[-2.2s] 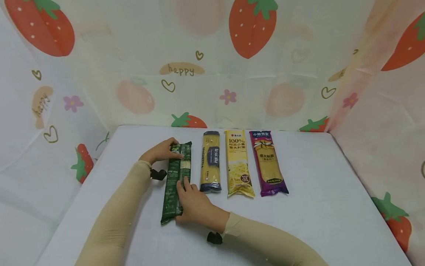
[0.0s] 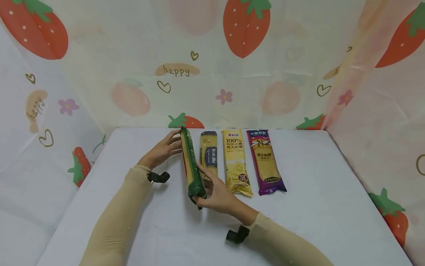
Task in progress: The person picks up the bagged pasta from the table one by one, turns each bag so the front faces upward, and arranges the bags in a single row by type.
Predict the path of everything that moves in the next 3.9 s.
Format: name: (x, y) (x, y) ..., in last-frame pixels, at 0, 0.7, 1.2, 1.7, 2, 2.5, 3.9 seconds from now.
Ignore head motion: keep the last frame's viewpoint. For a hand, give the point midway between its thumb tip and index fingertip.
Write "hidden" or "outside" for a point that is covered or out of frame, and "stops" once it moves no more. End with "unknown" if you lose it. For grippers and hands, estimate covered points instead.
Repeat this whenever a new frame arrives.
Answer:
green pasta bag: (192, 166) (193, 162) (191, 162) (192, 162) (192, 163) (187, 164) (179, 161)
left hand: (183, 135) (180, 135) (176, 134) (174, 134) (176, 134) (177, 138) (181, 136)
right hand: (193, 176) (197, 169) (197, 171) (199, 170) (199, 173) (193, 177) (181, 174)

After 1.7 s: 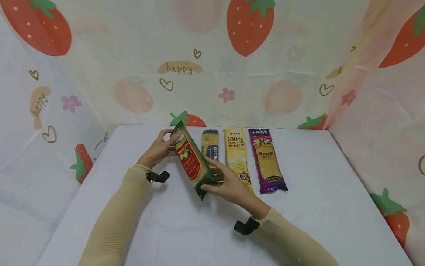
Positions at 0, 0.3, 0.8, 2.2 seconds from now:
green pasta bag: (194, 160) (194, 162) (189, 163) (180, 159)
right hand: (201, 168) (201, 171) (195, 175) (183, 172)

